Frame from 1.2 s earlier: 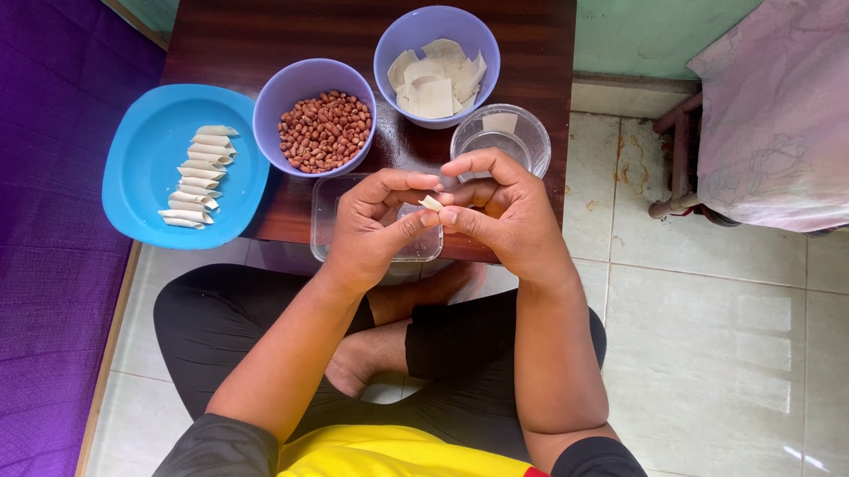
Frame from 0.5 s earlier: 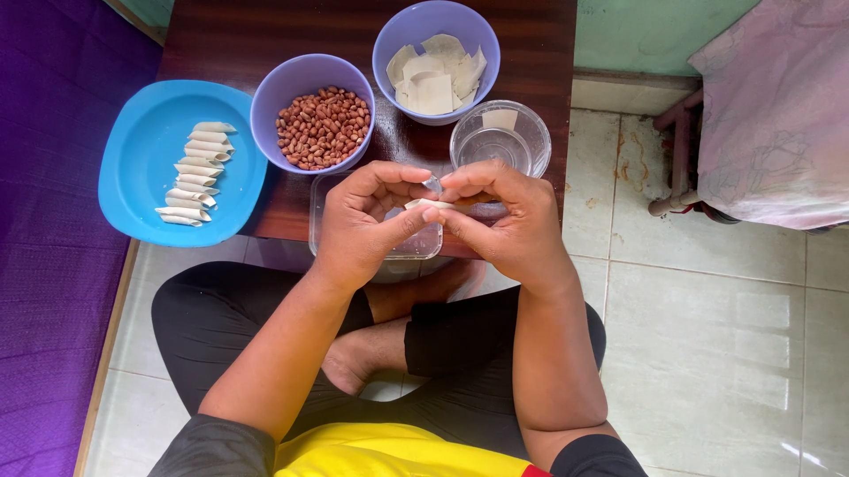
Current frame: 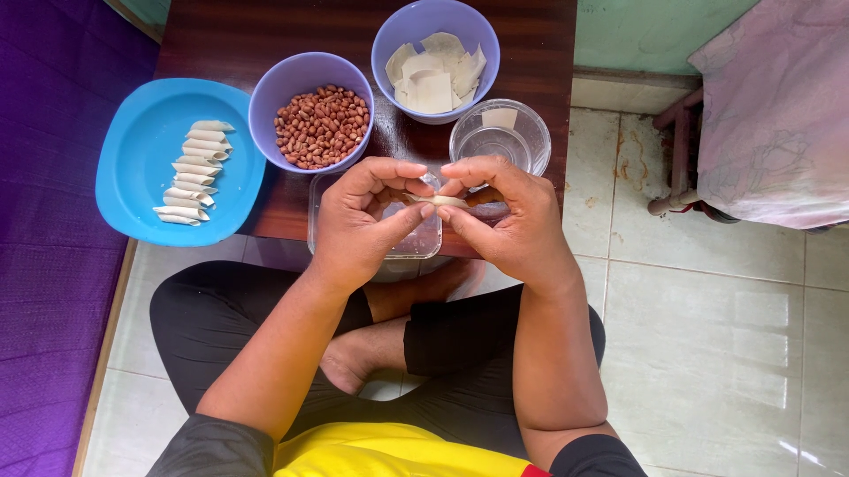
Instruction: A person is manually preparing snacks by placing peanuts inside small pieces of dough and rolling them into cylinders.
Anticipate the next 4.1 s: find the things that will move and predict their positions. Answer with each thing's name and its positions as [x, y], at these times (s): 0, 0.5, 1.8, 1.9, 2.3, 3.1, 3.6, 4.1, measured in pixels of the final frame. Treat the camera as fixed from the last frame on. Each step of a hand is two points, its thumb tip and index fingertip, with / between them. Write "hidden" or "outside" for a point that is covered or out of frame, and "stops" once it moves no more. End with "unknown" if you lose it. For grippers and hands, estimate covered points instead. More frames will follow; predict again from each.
small white dough roll: [439, 200] [440, 202] [442, 206] [442, 208] [442, 218] [427, 203] [420, 202] [393, 240]
left hand: [434, 210]/[421, 170] [442, 215]/[429, 168] [440, 217]/[430, 173] [442, 222]/[431, 176] [443, 230]/[436, 186] [429, 210]/[418, 161] [418, 208]/[403, 163] [399, 243]/[384, 200]
right hand: [441, 208]/[446, 175] [444, 203]/[443, 191] [445, 210]/[451, 181] [445, 212]/[452, 185] [444, 225]/[448, 201] [450, 221]/[448, 183] [448, 214]/[451, 172] [394, 251]/[384, 235]

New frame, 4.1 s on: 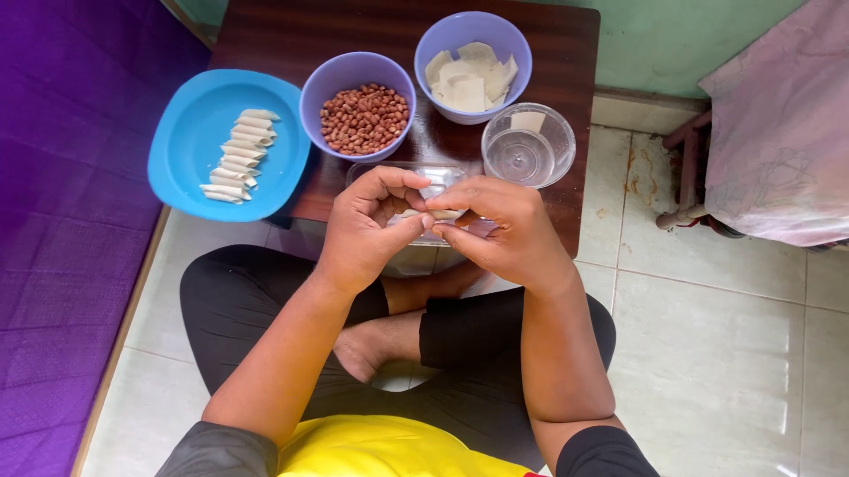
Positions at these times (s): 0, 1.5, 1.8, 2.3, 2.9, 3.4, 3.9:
small white dough roll: [432, 215] [334, 275] [312, 260] [207, 191] [211, 95] [224, 107] [218, 104]
left hand: [435, 221]/[425, 179] [340, 280]/[331, 249] [312, 272]/[311, 248] [202, 204]/[205, 191] [213, 107]/[212, 102] [226, 111]/[225, 111] [201, 113]/[216, 106]
right hand: [435, 224]/[429, 206] [350, 291]/[337, 281] [330, 273]/[320, 258] [222, 200]/[205, 184] [208, 141]/[202, 79] [213, 137]/[221, 96] [210, 137]/[228, 105]

